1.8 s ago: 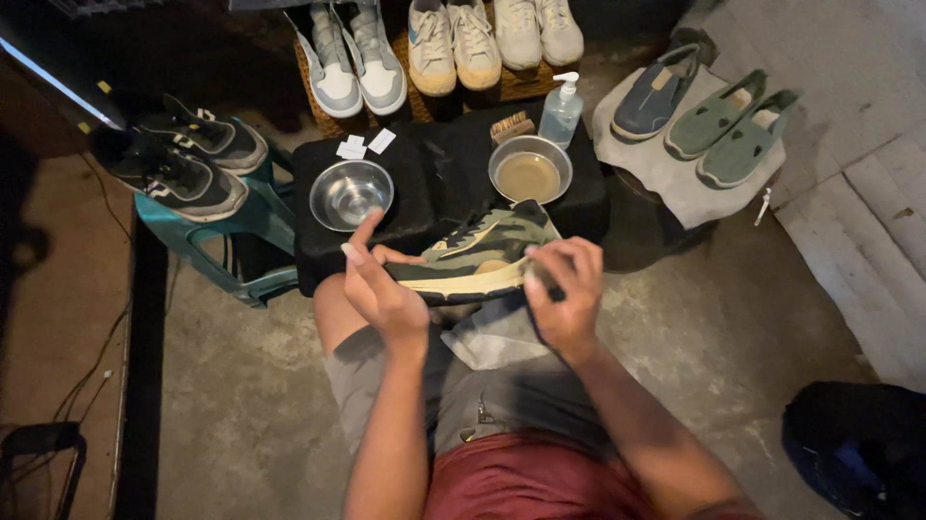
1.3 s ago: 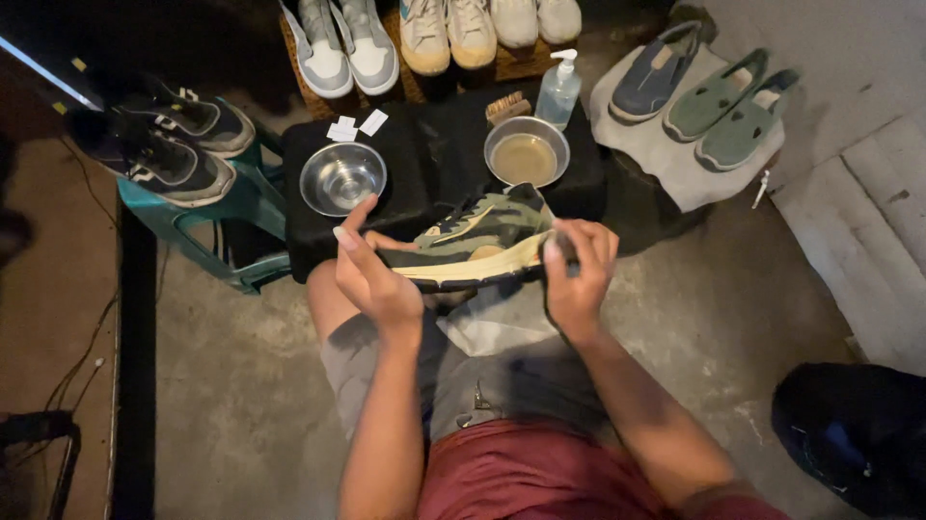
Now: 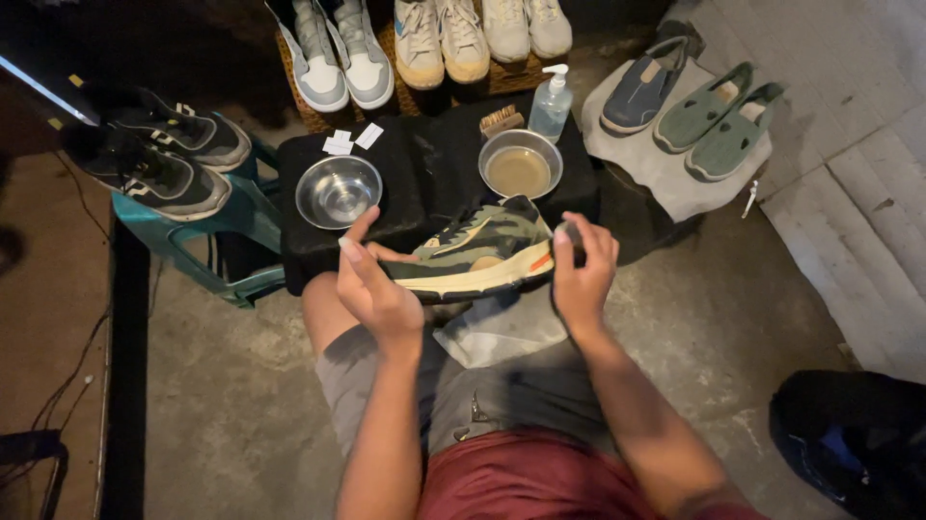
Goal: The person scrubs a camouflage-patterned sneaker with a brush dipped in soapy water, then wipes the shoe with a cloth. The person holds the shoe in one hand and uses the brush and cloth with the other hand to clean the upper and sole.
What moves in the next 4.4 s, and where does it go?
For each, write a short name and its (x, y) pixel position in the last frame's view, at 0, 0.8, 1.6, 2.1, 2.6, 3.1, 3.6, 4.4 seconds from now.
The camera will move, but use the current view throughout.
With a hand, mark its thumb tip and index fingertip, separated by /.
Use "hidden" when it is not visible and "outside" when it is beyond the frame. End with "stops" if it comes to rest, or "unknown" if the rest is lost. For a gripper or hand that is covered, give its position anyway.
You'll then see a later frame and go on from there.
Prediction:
camouflage sneaker: (475, 254) (480, 251) (490, 251) (488, 237) (497, 238) (513, 239) (525, 234) (514, 224)
dark scrubbing brush: (570, 246) (508, 287) (559, 298) (526, 280) (547, 247) (559, 253) (559, 268) (542, 252)
left hand: (339, 248)/(373, 210) (378, 246)/(402, 200) (418, 229)/(435, 182) (415, 184)/(442, 179) (462, 166)/(460, 192) (531, 222)/(524, 183) (512, 210)/(505, 154) (480, 198)/(476, 150)
right hand: (561, 235)/(566, 217) (490, 293)/(494, 253) (542, 305)/(555, 262) (495, 286)/(517, 249) (534, 255)/(542, 212) (534, 266)/(565, 216) (530, 287)/(566, 231) (516, 266)/(541, 220)

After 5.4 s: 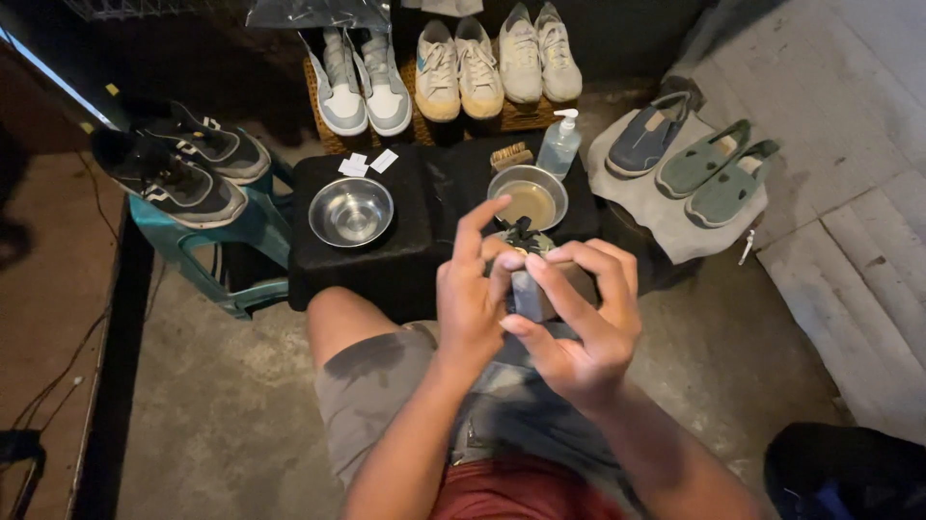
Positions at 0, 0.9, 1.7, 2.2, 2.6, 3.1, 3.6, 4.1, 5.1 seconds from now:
dark scrubbing brush: (534, 295) (565, 307) (536, 302) (529, 294) (557, 307) (566, 312) (569, 307) (572, 312) (555, 316)
left hand: (516, 258)/(506, 199) (483, 245)/(511, 257) (498, 264)/(521, 260) (500, 251)/(507, 217) (506, 252)/(501, 199) (482, 243)/(483, 193) (452, 237)/(464, 195) (474, 235)/(475, 194) (463, 234)/(470, 195)
right hand: (504, 313)/(532, 259) (549, 322)/(567, 277) (511, 323)/(535, 274) (504, 323)/(530, 267) (539, 336)/(560, 281) (550, 337)/(570, 286) (550, 328)/(572, 283) (563, 334)/(575, 284) (542, 339)/(553, 295)

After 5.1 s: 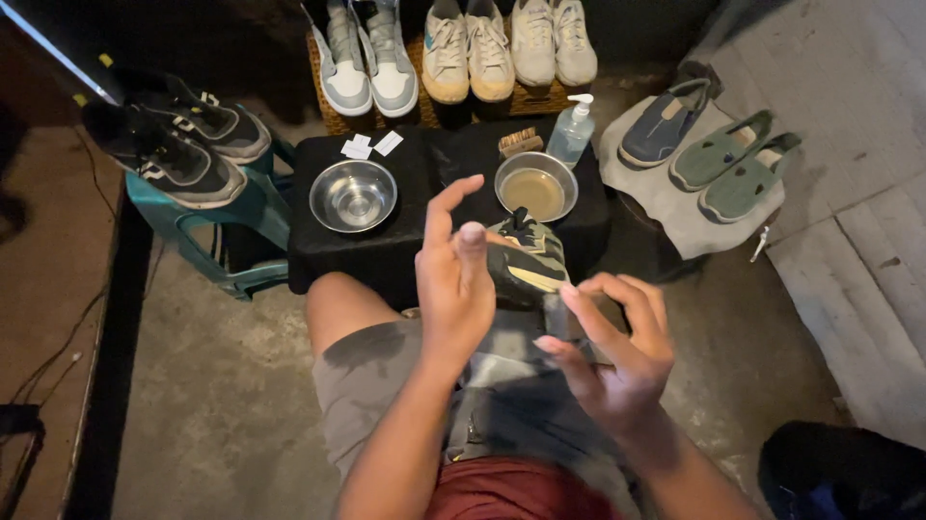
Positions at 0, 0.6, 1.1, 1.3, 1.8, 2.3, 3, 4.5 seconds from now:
dark scrubbing brush: (564, 316) (582, 309) (574, 305) (589, 305) (594, 305) (586, 308) (562, 311) (588, 317)
left hand: (471, 227)/(478, 184) (470, 229)/(478, 183) (462, 225)/(472, 183) (469, 234)/(477, 191) (472, 240)/(476, 194) (464, 237)/(467, 192) (496, 249)/(531, 256) (471, 246)/(518, 251)
right hand: (549, 340)/(562, 293) (572, 331)/(589, 283) (559, 325)/(582, 276) (578, 323)/(601, 276) (589, 312)/(605, 272) (581, 318)/(590, 280) (547, 340)/(569, 276) (579, 339)/(600, 286)

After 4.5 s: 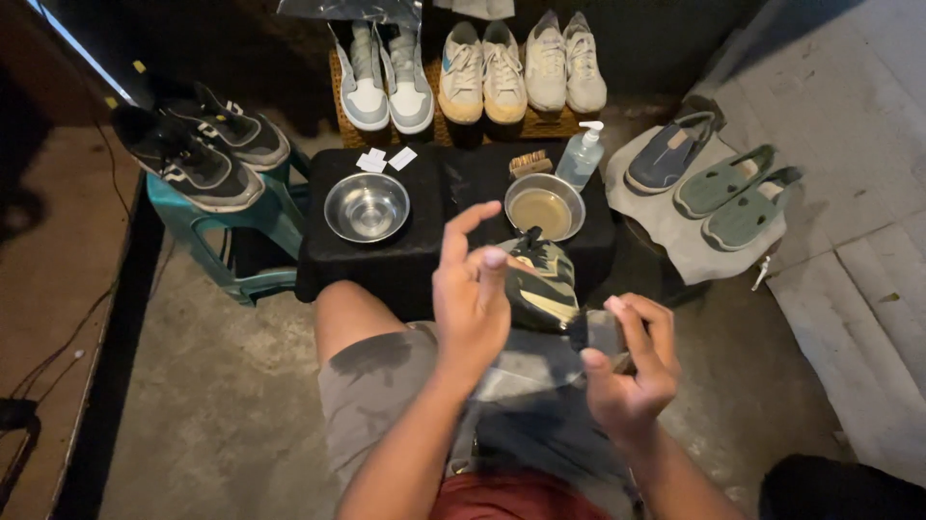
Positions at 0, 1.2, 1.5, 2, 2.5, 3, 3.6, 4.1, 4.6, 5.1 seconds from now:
camouflage sneaker: (537, 282) (501, 285) (487, 291) (502, 310) (511, 304) stops
dark scrubbing brush: (600, 332) (553, 335) (542, 344) (564, 355) (573, 343) (571, 348) stops
left hand: (494, 256)/(534, 265) (382, 247)/(437, 249) (348, 246)/(379, 242) (370, 239)/(396, 248) (446, 290)/(437, 269) (458, 310)/(449, 251) (454, 321)/(432, 239) (437, 309)/(431, 245) (421, 304)/(432, 251) (438, 307)/(452, 278)
right hand: (592, 353)/(613, 303) (532, 360)/(554, 302) (498, 372)/(542, 318) (524, 373)/(567, 327) (525, 354)/(572, 317) (521, 357)/(570, 326) stops

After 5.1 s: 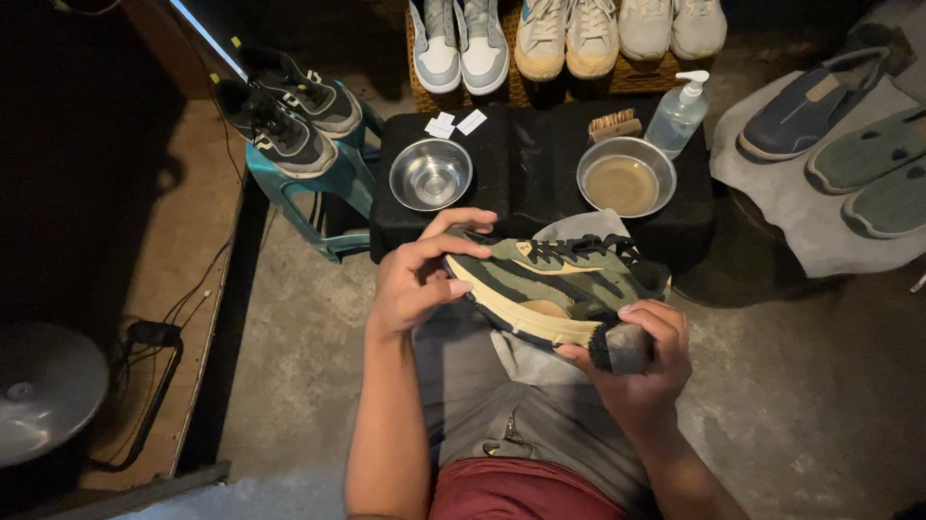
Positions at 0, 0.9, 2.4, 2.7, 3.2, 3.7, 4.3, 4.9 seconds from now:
camouflage sneaker: (554, 290) (556, 290) (562, 275) (558, 278) (561, 277) (564, 277) stops
dark scrubbing brush: (622, 347) (625, 343) (551, 340) (616, 327) (645, 333) (659, 339) (635, 336) (587, 327)
left hand: (469, 287)/(486, 258) (465, 292)/(483, 249) (511, 278)/(504, 260) (511, 274)/(500, 256) (503, 265)/(496, 249) (496, 260)/(496, 248) (516, 264)/(514, 253) (496, 249)/(499, 247)
right hand: (563, 351)/(628, 318) (567, 344)/(630, 315) (526, 351)/(555, 306) (592, 335)/(625, 301) (623, 338)/(655, 310) (644, 344)/(666, 313) (619, 343)/(644, 310) (561, 339)/(592, 293)

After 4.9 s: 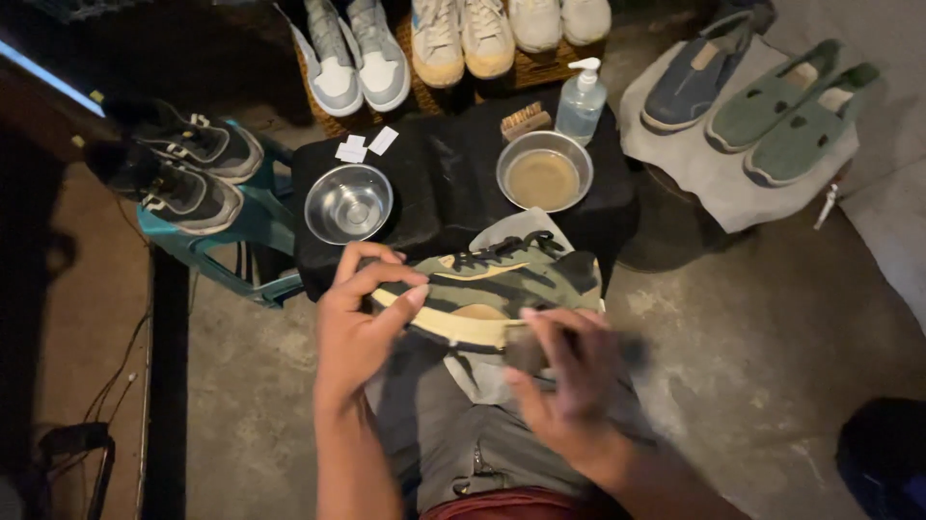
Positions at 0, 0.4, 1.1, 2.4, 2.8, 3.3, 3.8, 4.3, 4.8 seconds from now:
camouflage sneaker: (492, 295) (486, 293) (477, 287) (478, 298) (472, 294) (482, 296) (482, 296) (480, 292) (451, 300)
dark scrubbing brush: (530, 348) (572, 336) (532, 329) (598, 309) (561, 313) (556, 309) (472, 322) (485, 324) (486, 331)
left hand: (419, 287)/(422, 284) (416, 287)/(414, 277) (419, 274)/(410, 262) (418, 270)/(413, 258) (416, 270)/(411, 261) (437, 273)/(426, 260) (450, 273)/(447, 268) (452, 274)/(454, 269) (333, 400)/(392, 234)
right hand: (506, 365)/(527, 312) (552, 353)/(577, 307) (508, 344)/(522, 302) (583, 310)/(596, 282) (541, 314)/(556, 283) (537, 317)/(553, 279) (449, 342)/(470, 282) (461, 347)/(482, 286) (456, 357)/(477, 298)

